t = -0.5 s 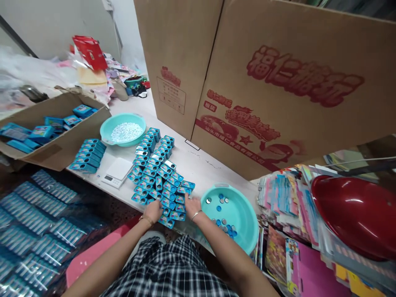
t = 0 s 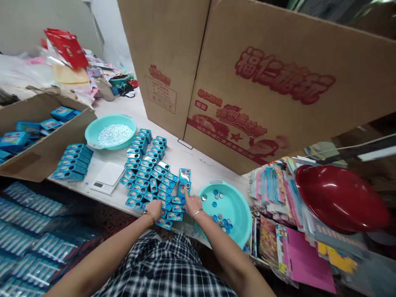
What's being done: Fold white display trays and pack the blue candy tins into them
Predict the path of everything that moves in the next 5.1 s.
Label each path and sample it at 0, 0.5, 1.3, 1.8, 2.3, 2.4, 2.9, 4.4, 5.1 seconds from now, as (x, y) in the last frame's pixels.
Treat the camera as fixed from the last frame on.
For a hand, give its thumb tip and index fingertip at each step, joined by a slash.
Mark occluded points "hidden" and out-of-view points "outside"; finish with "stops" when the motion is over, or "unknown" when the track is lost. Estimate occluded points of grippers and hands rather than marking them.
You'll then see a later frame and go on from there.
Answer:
left hand: (163, 212)/(161, 209) (154, 223)/(155, 216) (165, 227)/(161, 223) unknown
right hand: (184, 206)/(186, 188) (206, 196)/(206, 194) (184, 217)/(178, 205) (180, 217)/(179, 206) (211, 203)/(211, 201) (217, 203)/(217, 199) (234, 205)/(232, 204) (157, 188)/(158, 185) (212, 217)/(209, 212)

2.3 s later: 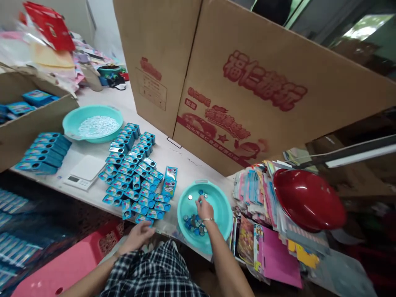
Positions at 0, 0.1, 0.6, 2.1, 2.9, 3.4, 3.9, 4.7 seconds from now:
left hand: (162, 224)/(161, 221) (175, 220)/(175, 217) (201, 220)/(204, 217) (132, 210)/(130, 213) (194, 224)/(197, 216) unknown
right hand: (194, 202)/(194, 201) (200, 203)/(200, 199) (216, 205)/(214, 205) (138, 186)/(140, 183) (194, 217)/(192, 212) (201, 218)/(204, 213) (201, 205)/(197, 209) (217, 205)/(218, 204)

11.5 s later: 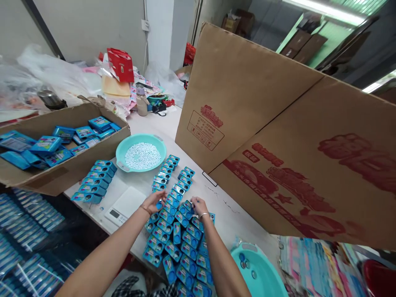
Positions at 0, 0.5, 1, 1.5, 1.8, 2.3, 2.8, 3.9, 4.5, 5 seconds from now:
handful of small blue round caps: (158, 204) (150, 211) hidden hidden hidden hidden (141, 197) hidden hidden hidden
handful of small blue round caps: hidden hidden hidden hidden hidden hidden (197, 204) (192, 192) (194, 188) hidden
left hand: (168, 194)/(168, 196) (151, 206)/(153, 200) (163, 196)/(159, 197) unknown
right hand: (188, 199)/(189, 202) (187, 210)/(184, 206) (187, 194)/(186, 191) (183, 191)/(184, 188) (182, 192)/(187, 188) (182, 191)/(186, 189) (195, 197)/(196, 197) (191, 185)/(192, 186) (193, 181)/(195, 181) (189, 183)/(195, 177)

